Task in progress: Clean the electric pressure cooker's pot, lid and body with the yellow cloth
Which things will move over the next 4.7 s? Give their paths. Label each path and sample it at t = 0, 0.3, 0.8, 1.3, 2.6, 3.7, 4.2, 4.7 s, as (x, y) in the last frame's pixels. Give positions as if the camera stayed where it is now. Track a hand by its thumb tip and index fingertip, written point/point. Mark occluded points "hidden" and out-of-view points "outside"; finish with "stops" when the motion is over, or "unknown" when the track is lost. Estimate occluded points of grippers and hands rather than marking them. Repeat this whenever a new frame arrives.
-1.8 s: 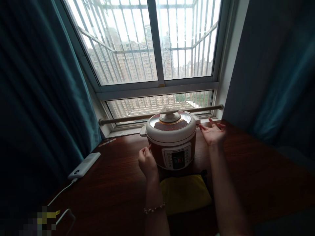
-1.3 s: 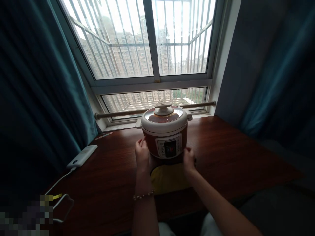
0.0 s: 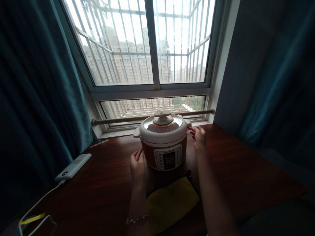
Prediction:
round cooker lid with white rim: (163, 127) (163, 127) (163, 127) (163, 127) (163, 126) (163, 126) (163, 121) (163, 117)
left hand: (142, 153)/(140, 151) (141, 153)/(140, 151) (140, 153)/(139, 151) (140, 153)/(139, 151) (171, 111)/(168, 114) (173, 116)/(169, 112) (168, 110)/(165, 107) (163, 106)/(160, 104)
right hand: (195, 127)/(195, 127) (198, 125)/(196, 125) (203, 123)/(200, 121) unknown

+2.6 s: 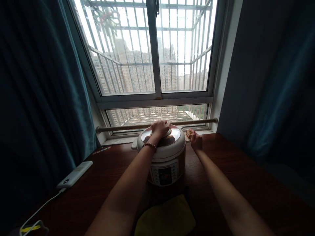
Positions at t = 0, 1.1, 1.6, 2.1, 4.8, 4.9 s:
round cooker lid with white rim: (161, 139) (161, 139) (160, 135) (159, 131) (108, 197) (107, 198)
left hand: (169, 123)/(166, 125) (171, 129)/(168, 124) (165, 123)/(163, 120) (160, 120)/(157, 118) unknown

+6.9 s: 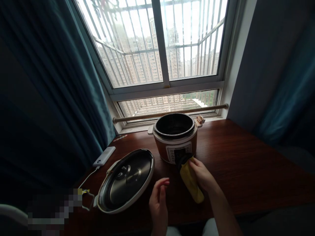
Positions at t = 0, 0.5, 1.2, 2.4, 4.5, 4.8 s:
yellow cloth: (191, 179) (220, 127) (197, 125) hidden (214, 134) (206, 136)
brown and white pressure cooker body: (176, 144) (176, 144) (175, 145) hidden (183, 156) (183, 156)
left hand: (163, 185)/(165, 181) (160, 137)/(159, 136) (154, 140)/(154, 139) (156, 138)/(159, 137) (161, 140)/(153, 137) (167, 144)/(164, 136)
right hand: (189, 161)/(184, 159) (221, 126)/(217, 121) (197, 125)/(198, 123) unknown

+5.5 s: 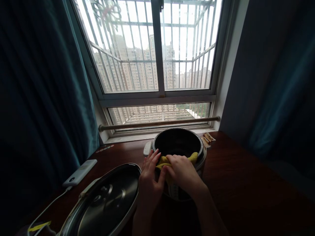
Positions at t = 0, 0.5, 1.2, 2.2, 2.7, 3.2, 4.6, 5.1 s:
yellow cloth: (177, 161) (192, 162) (197, 149) (198, 143) (278, 149) hidden (288, 205) (233, 188)
dark inner pot: (178, 145) (178, 145) (178, 145) (178, 147) (229, 140) hidden (252, 205) (253, 208)
left hand: (163, 167)/(162, 153) (175, 168)/(172, 153) (182, 169)/(186, 159) (150, 161)/(150, 148) (166, 228)/(174, 167) (223, 210)/(231, 214) (227, 206)/(230, 207) (194, 202)/(189, 213)
right hand: (166, 165)/(166, 163) (182, 163)/(180, 165) (198, 158)/(195, 158) (197, 142)/(200, 142) (259, 141)/(270, 131) unknown

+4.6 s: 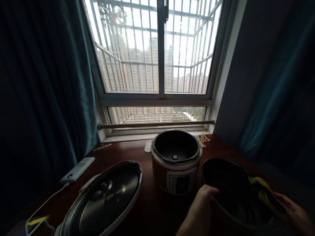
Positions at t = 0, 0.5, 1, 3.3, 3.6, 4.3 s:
yellow cloth: (267, 195) (223, 181) (180, 168) hidden hidden (217, 192)
dark inner pot: (237, 192) (238, 193) (238, 193) (243, 215) (224, 219) (194, 203)
brown and white pressure cooker body: (176, 169) (176, 169) (176, 167) (183, 155) stops
left hand: (217, 192)/(220, 193) (191, 190)/(187, 200) (172, 183)/(172, 182) (200, 189)/(199, 182) (174, 195)/(176, 189) (154, 200)/(157, 194)

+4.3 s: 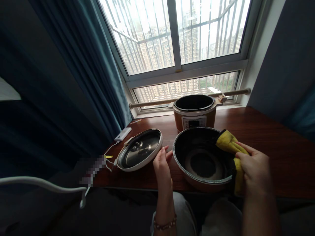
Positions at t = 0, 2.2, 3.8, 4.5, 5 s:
yellow cloth: (233, 154) (212, 175) (202, 137) (216, 145) (225, 173)
dark inner pot: (204, 159) (198, 155) (197, 157) stops
left hand: (164, 148)/(168, 147) (172, 151)/(171, 144) stops
right hand: (235, 153)/(237, 141) (191, 166)/(195, 179) (207, 139)/(203, 140) (217, 149)/(219, 150) (194, 174)/(196, 181)

